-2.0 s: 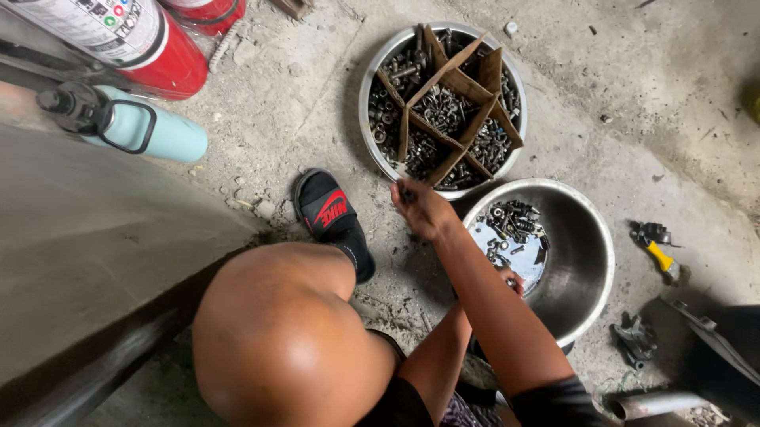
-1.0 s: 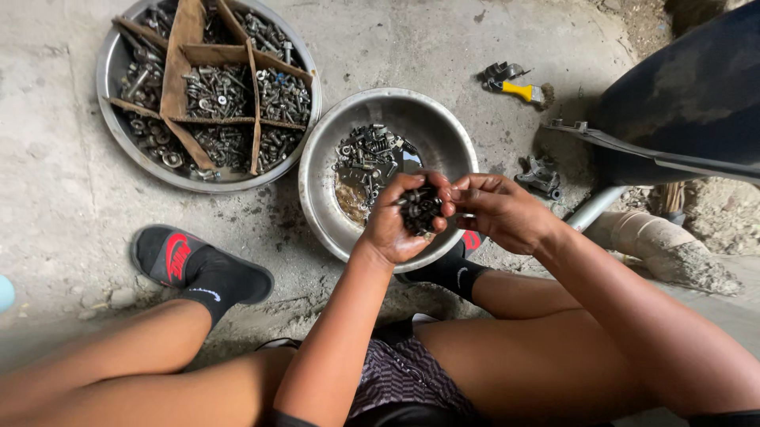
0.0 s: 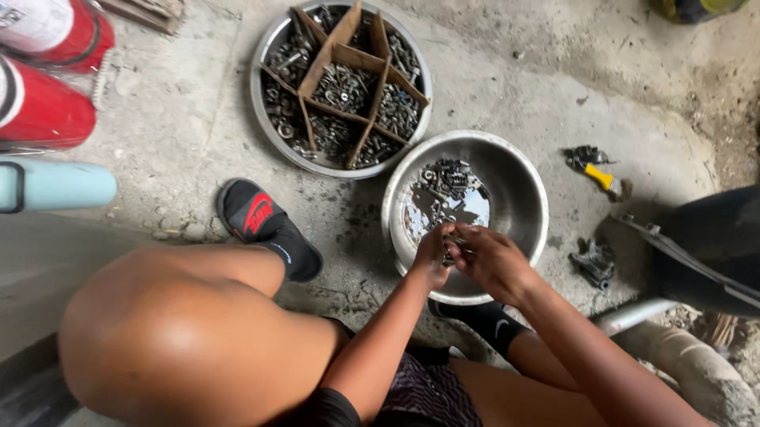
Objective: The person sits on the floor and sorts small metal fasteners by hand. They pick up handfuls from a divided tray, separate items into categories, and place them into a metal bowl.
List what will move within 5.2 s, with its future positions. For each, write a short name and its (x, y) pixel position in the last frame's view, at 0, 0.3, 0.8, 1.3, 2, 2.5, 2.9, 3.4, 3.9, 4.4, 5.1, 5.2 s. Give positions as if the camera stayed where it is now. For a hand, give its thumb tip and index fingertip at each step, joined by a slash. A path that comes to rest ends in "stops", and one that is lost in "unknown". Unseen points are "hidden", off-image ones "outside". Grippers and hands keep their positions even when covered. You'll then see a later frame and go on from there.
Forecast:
handful of dark metal fasteners: (450, 249) (459, 250) (464, 231) (489, 225) (517, 262) (518, 256) (521, 261) (517, 256) (510, 255) (515, 253) (472, 242) (475, 237)
dark flanged metal fastener: hidden hidden hidden hidden (550, 241) (547, 244) (544, 246) (580, 240) (572, 250) hidden hidden hidden
left hand: (453, 219)/(466, 221) (466, 208)/(475, 222) (459, 194)/(476, 205) (481, 194)/(506, 193) (511, 219)/(529, 239) (514, 213)/(532, 237) (525, 219)/(534, 236) (527, 222)/(531, 232) (519, 218)/(524, 228) (521, 218)/(532, 228) (479, 212)/(486, 219) (480, 207)/(496, 215)
right hand: (470, 234)/(459, 233) (396, 77)/(395, 85) (407, 87)/(409, 89) (535, 244)/(540, 225) (569, 237)/(554, 231) (583, 236)/(572, 219) (540, 255)/(546, 239) (594, 243)/(577, 220) (600, 250)/(565, 231) (541, 244)/(542, 218) (415, 136)/(420, 140) (453, 142)/(449, 140)

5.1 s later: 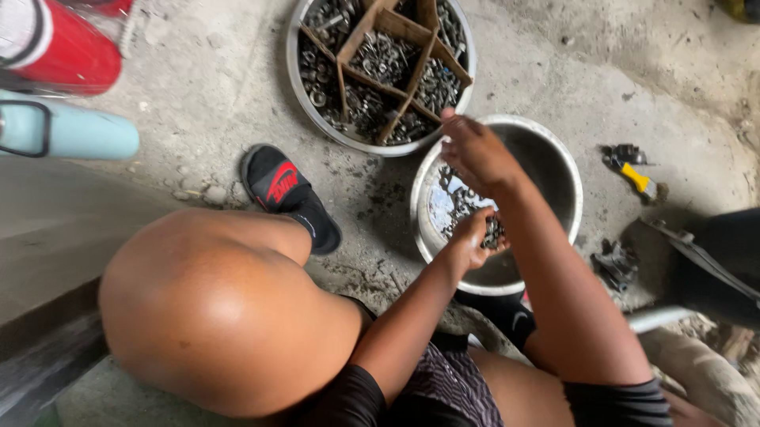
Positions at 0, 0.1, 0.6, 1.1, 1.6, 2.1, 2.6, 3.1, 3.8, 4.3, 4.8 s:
handful of dark metal fasteners: (492, 232) (496, 228) (538, 225) (551, 239) (547, 237) (538, 229) (543, 230) (546, 228) (509, 227) (501, 234) (500, 226)
few dark metal nuts: hidden hidden hidden hidden (640, 244) (601, 248) (590, 254) (578, 261) (551, 231) (349, 134) hidden
left hand: (502, 202)/(509, 210) (505, 198)/(520, 207) (537, 190)/(577, 193) (552, 198)/(593, 204) (546, 192)/(590, 203) (532, 187)/(575, 189) (539, 189)/(582, 193) (540, 200)/(580, 207) (510, 195)/(528, 198) (502, 190)/(530, 196) (495, 188)/(519, 196)
right hand: (450, 115)/(452, 120) (492, 126)/(485, 123) (558, 257)/(575, 240) (620, 231)/(635, 230) (659, 241)/(649, 240) (582, 245)/(579, 248) (651, 246)/(646, 227) (541, 250)/(552, 242) (568, 201)/(552, 217) (348, 102)/(333, 113) (559, 175)/(516, 178)

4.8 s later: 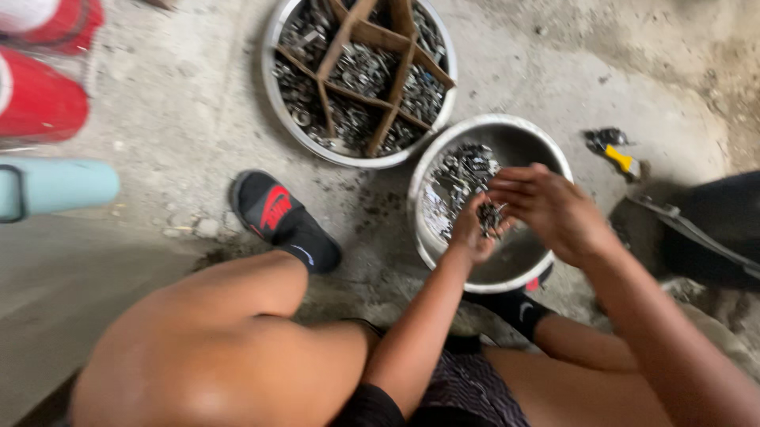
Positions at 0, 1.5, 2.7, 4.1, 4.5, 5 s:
handful of dark metal fasteners: (489, 218) (540, 237) (542, 238) (546, 243) (551, 245) (498, 220)
left hand: (480, 181)/(504, 187) (533, 195)/(580, 199) (535, 195)/(584, 192) (546, 202)/(595, 202) (553, 204)/(602, 204) (493, 190)/(524, 191)
right hand: (543, 167)/(500, 173) (565, 262)/(577, 237) (567, 269)/(585, 258) (557, 275)/(566, 255) (559, 276)/(568, 255) (556, 232)/(539, 241)

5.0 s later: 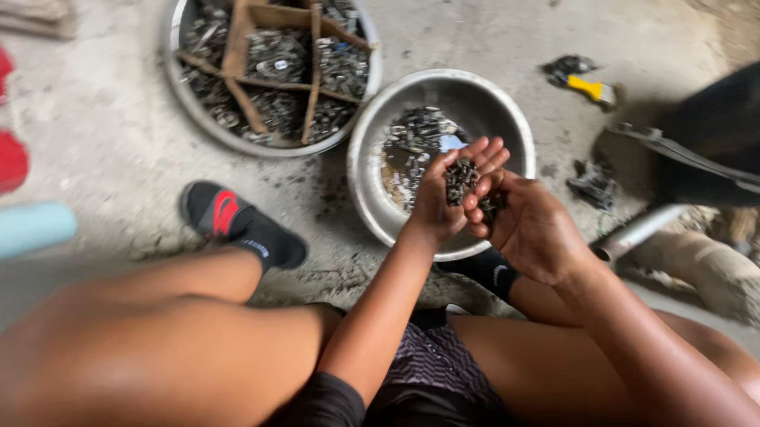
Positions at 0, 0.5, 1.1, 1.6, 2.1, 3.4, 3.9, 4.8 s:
handful of dark metal fasteners: (461, 180) (434, 195) (373, 166) (339, 202) (330, 203) (341, 193) (360, 184) (341, 191)
left hand: (448, 150)/(482, 143) (417, 148)/(430, 144) (348, 139)/(375, 131) (305, 171)/(328, 172) (296, 177)/(321, 180) (311, 180)/(340, 135) (328, 170)/(351, 149) (301, 168)/(329, 125)
right hand: (507, 181)/(490, 195) (345, 104)/(332, 116) (399, 161)/(379, 143) (395, 241)/(377, 226) (362, 242)/(361, 222) (329, 118)/(300, 104) (341, 153)/(333, 163) (359, 180)/(347, 167)

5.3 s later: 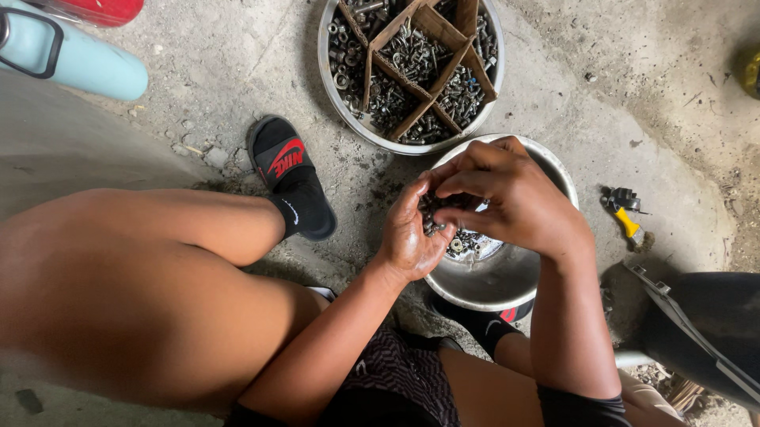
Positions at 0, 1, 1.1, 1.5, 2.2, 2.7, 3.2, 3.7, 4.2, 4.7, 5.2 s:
handful of dark metal fasteners: (437, 211) (439, 205) (440, 204) (438, 205) (440, 209) (430, 202) (434, 193) (444, 201) (436, 197) stops
thin metal screw: hidden (495, 161) (474, 173) (500, 150) (504, 90) hidden hidden hidden hidden hidden hidden
short metal screw: hidden hidden hidden hidden hidden hidden (466, 199) (485, 188) hidden hidden hidden
left hand: (420, 177)/(451, 166) (428, 177)/(456, 169) (431, 176)/(459, 169) (429, 176)/(469, 162) (433, 178)/(472, 165) (408, 165)/(460, 151) (408, 162)/(457, 140) (424, 166)/(472, 153) (416, 165)/(461, 146) stops
right hand: (448, 223)/(446, 194) (471, 161)/(466, 172) (476, 152)/(472, 162) (509, 133)/(498, 145) (534, 89)/(514, 93) (456, 220)/(449, 196) (474, 208)/(468, 191) (501, 179)/(490, 182) (487, 132)/(482, 131) (448, 220)/(445, 192) (464, 203)/(465, 189)

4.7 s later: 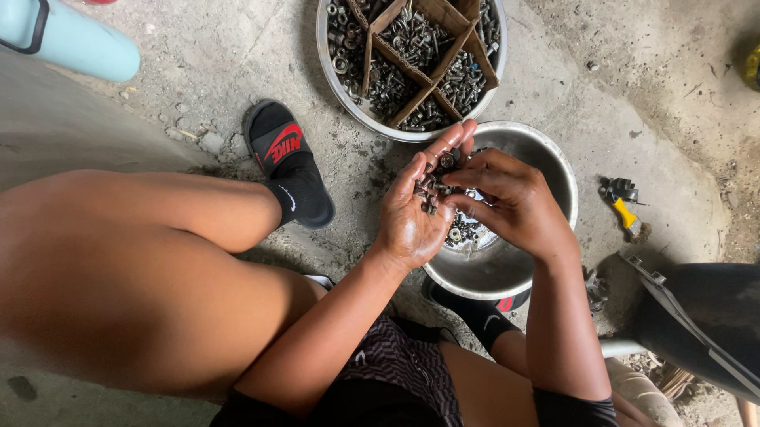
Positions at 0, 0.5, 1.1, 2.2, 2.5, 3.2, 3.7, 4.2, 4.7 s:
handful of dark metal fasteners: (433, 184) (435, 187) (432, 177) (435, 175) (431, 175) (405, 180) (414, 179) (424, 188) (428, 191)
small metal screw: hidden hidden hidden (467, 177) (475, 170) (498, 133) hidden hidden hidden
left hand: (415, 154)/(458, 128) (417, 151)/(464, 129) (405, 148)/(453, 120) (406, 149)/(456, 122) (402, 149)/(451, 121) (384, 159)/(418, 135) (391, 159)/(432, 134) (401, 153)/(445, 127) (410, 158)/(459, 125)
right hand: (449, 207)/(446, 178) (465, 190)/(467, 176) (499, 106)/(500, 105) (484, 169)/(472, 167) (494, 162)/(475, 160) (516, 125)/(502, 135) (496, 100)/(488, 86) (438, 197)/(431, 158) (447, 204)/(441, 170)

